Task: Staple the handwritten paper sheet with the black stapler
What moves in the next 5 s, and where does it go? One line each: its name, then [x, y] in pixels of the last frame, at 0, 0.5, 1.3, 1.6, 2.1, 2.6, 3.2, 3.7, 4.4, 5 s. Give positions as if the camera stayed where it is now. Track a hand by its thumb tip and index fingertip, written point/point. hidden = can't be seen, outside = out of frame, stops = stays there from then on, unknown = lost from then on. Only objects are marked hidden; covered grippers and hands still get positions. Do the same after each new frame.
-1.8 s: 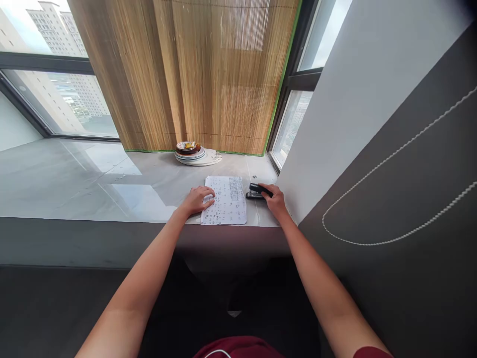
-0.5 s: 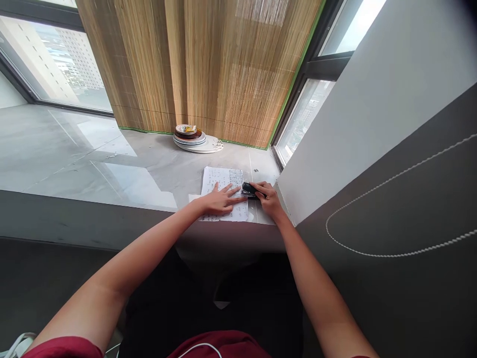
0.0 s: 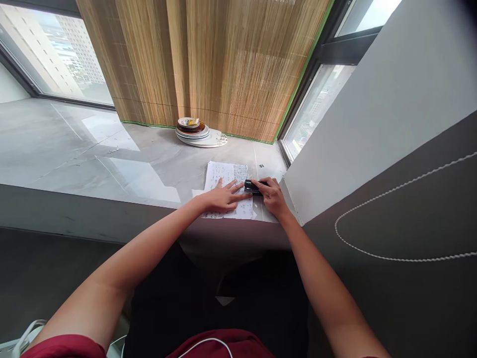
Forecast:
black stapler: [254, 186] [253, 187] [252, 185] [253, 185] [260, 184] [226, 174] [217, 180] stops
left hand: [236, 205]/[252, 197] [235, 205]/[252, 197] [237, 205]/[251, 198] [237, 205]/[251, 197] [235, 204]/[250, 195] [181, 167]/[183, 162] [145, 172]/[147, 167] [145, 173]/[146, 167] [144, 175]/[146, 168] [200, 186]/[205, 178]
right hand: [263, 188]/[251, 179] [263, 187]/[251, 179] [261, 189]/[250, 179] [262, 190]/[247, 182] [266, 192]/[261, 180] [227, 180]/[228, 176] [258, 174]/[260, 173] [222, 165]/[227, 159] [215, 165]/[219, 159] [222, 163]/[226, 158]

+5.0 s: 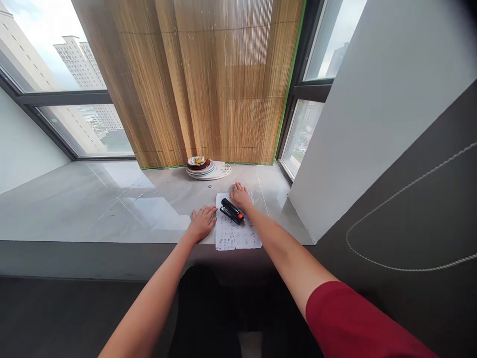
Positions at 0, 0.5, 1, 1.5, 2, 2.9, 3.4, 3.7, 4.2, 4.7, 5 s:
black stapler: [232, 211] [232, 211] [230, 212] [233, 214] [234, 213] [233, 212] [230, 212] [218, 216] [220, 209] [236, 215] [236, 215]
small strip of staples: hidden hidden hidden hidden hidden hidden hidden hidden hidden [203, 213] [217, 208]
left hand: [215, 217]/[218, 209] [217, 219]/[216, 213] [221, 219]/[218, 212] [220, 219]/[218, 212] [220, 217]/[218, 210] [220, 217]/[211, 206] [224, 221]/[206, 198] [186, 204]/[202, 200] [195, 207]/[205, 202] [201, 205]/[215, 207] [200, 204]/[215, 205]
right hand: [231, 191]/[234, 186] [249, 207]/[245, 207] [235, 219]/[234, 213] [246, 209]/[244, 206] [251, 205]/[245, 211] [246, 205]/[246, 202] [231, 214]/[229, 209] [221, 217]/[213, 215] [225, 211]/[219, 206] [215, 213]/[214, 208] [201, 218]/[200, 219]

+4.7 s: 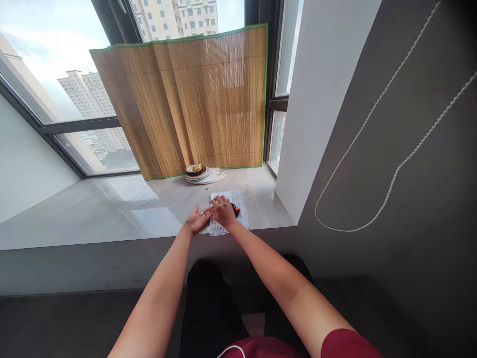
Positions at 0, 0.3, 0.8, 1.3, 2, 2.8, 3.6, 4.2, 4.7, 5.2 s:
small strip of staples: [206, 190] [206, 190] [206, 190] [206, 190] hidden hidden hidden hidden hidden [213, 206]
small strip of staples: [202, 212] [214, 207] [233, 198] [251, 190] stops
left hand: [200, 204]/[212, 205] [199, 204]/[212, 203] [208, 206]/[200, 215] [206, 207]/[197, 218] [206, 197]/[202, 198] [205, 196]/[208, 198] [211, 203]/[216, 201] [215, 205]/[217, 205] [218, 208]/[218, 207] [220, 209]/[219, 208]
right hand: [212, 208]/[211, 204] [200, 214]/[199, 216] [252, 195]/[250, 197] [256, 196]/[255, 191] [258, 202]/[257, 205] [257, 201]/[258, 205] [232, 212]/[232, 206] [233, 209]/[233, 207] stops

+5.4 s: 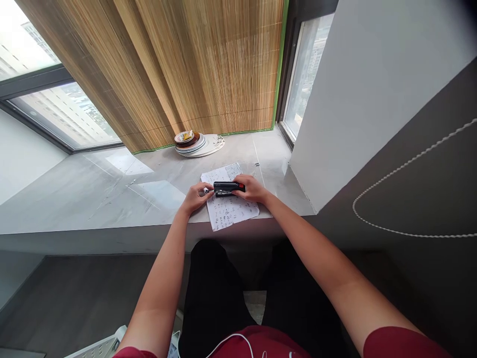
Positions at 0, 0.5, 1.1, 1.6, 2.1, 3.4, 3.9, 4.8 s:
black stapler: [228, 188] [229, 187] [233, 181] [228, 186] [224, 195] [249, 187] [240, 186] [227, 190]
left hand: [215, 192]/[214, 190] [215, 193]/[214, 191] [213, 191]/[213, 189] [213, 191]/[209, 189] [212, 197]/[212, 200] [241, 202]/[252, 191] [246, 203]/[257, 194] [247, 207]/[258, 197]
right hand: [233, 192]/[234, 189] [234, 189]/[234, 186] [238, 181]/[237, 178] [234, 183]/[233, 181] [229, 196]/[228, 190] [269, 183]/[260, 176] [263, 186]/[251, 177] [261, 188]/[248, 180]

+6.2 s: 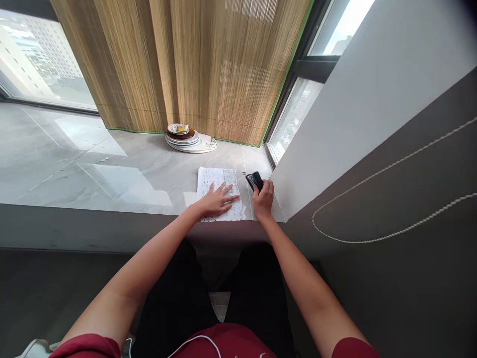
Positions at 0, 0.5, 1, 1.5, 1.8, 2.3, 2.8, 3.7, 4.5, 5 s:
black stapler: [255, 182] [229, 184] [236, 185] stops
handwritten paper sheet: [219, 193] [215, 197] [215, 197] [211, 199] [192, 194] [218, 197] [218, 196] [222, 195] stops
left hand: [231, 204]/[239, 197] [167, 185]/[163, 177] stops
right hand: [256, 186]/[256, 182] [226, 188]/[226, 185] [262, 176]/[258, 177] [215, 177]/[211, 170] [196, 172]/[193, 165] [216, 177]/[210, 170] [231, 182]/[229, 173] [233, 182]/[230, 178] [233, 178]/[235, 179] [235, 180]/[234, 180]

